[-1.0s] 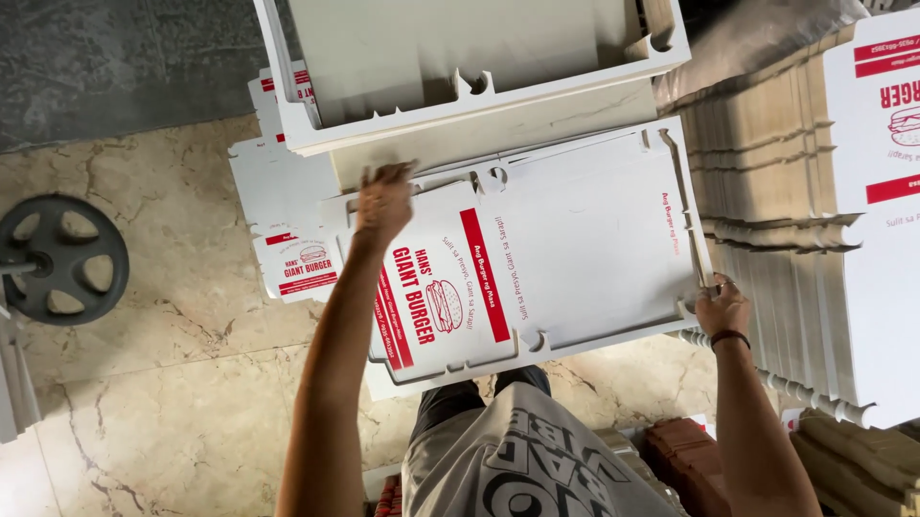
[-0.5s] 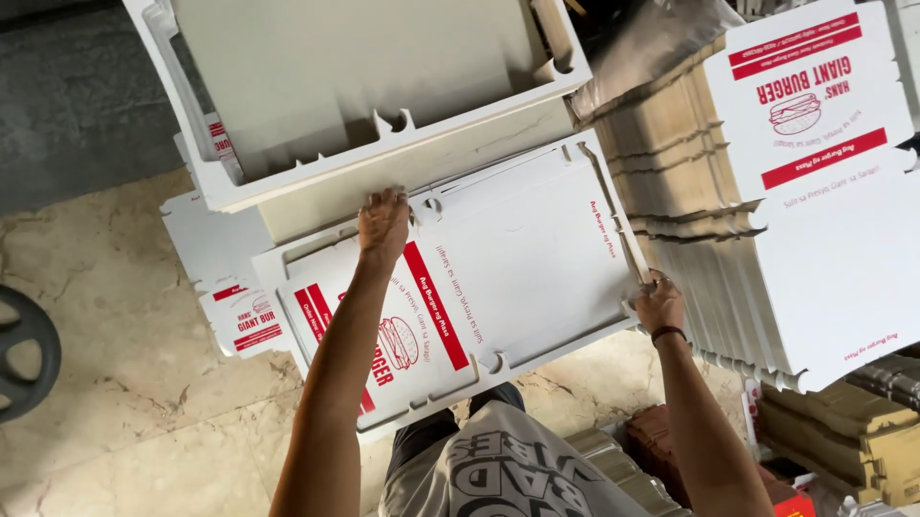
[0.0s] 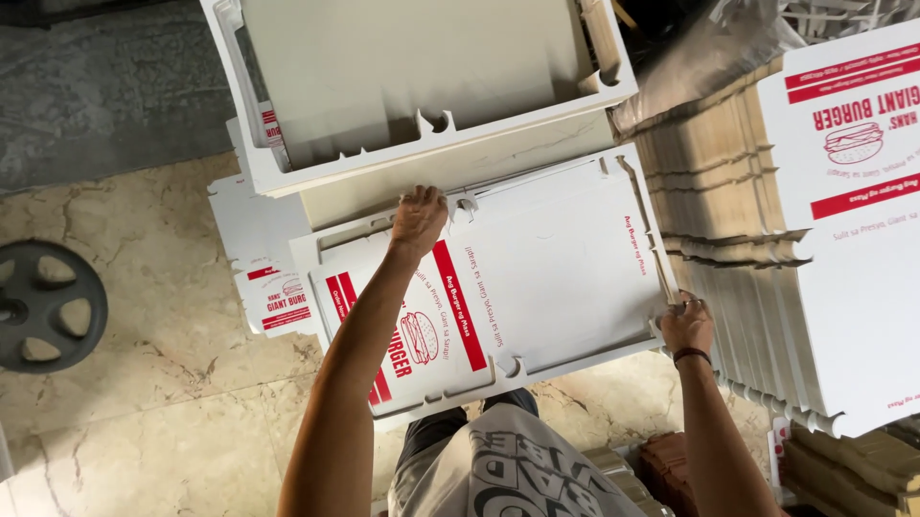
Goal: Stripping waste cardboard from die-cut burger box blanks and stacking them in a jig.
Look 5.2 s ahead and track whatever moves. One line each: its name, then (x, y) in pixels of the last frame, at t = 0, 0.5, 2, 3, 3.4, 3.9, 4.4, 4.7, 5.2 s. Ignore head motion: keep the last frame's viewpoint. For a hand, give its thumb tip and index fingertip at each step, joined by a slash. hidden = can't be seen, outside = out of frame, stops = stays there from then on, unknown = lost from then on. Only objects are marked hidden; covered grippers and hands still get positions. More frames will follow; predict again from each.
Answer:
white cardboard waste frame: (482, 283) (483, 286) (486, 288) (505, 296) (506, 295) (523, 300) (550, 266) (532, 312) (513, 320)
left hand: (430, 211)/(435, 207) (427, 207)/(430, 204) (338, 280)/(309, 260) (352, 396)/(346, 396) (348, 419)/(355, 407) (333, 390)/(336, 384) (228, 301)/(233, 354) (316, 400)/(325, 422) (374, 413)/(359, 394)
right hand: (674, 311)/(681, 295) (672, 313)/(681, 296) (667, 313)/(668, 302) (691, 312)/(692, 293) (696, 306)/(696, 286) (718, 290)/(722, 277) (812, 183)/(820, 175) (743, 280)/(746, 282) (684, 313)/(687, 301)

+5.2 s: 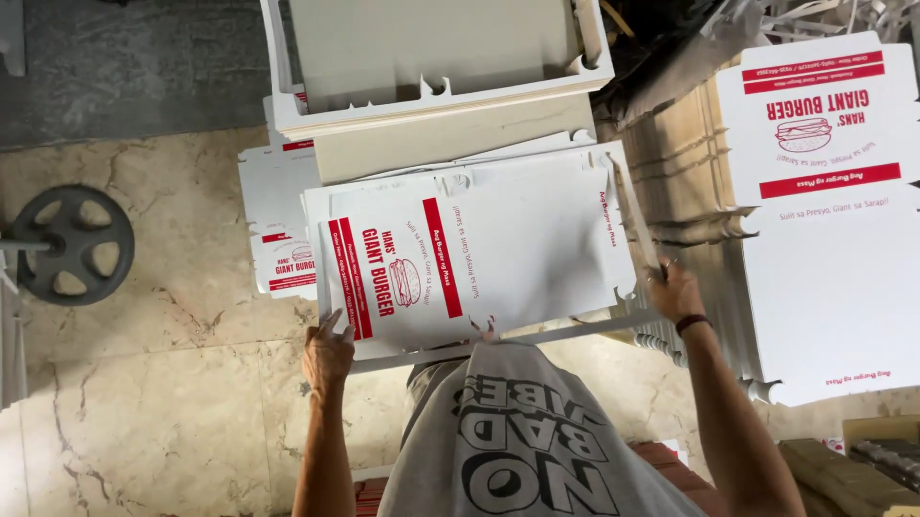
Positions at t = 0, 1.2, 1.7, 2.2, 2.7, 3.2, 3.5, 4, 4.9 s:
white cardboard waste frame: (486, 261) (498, 152) (482, 83) (476, 185) (471, 227) outside outside (438, 26) (436, 36)
left hand: (351, 327)/(340, 311) (143, 195)/(152, 189) outside/(41, 138) (103, 193)/(112, 211) (189, 225)/(163, 249) outside (250, 20)/(243, 29) (311, 87)/(298, 93) (296, 174)/(242, 163)
right hand: (644, 274)/(649, 266) (794, 33)/(793, 56) unknown

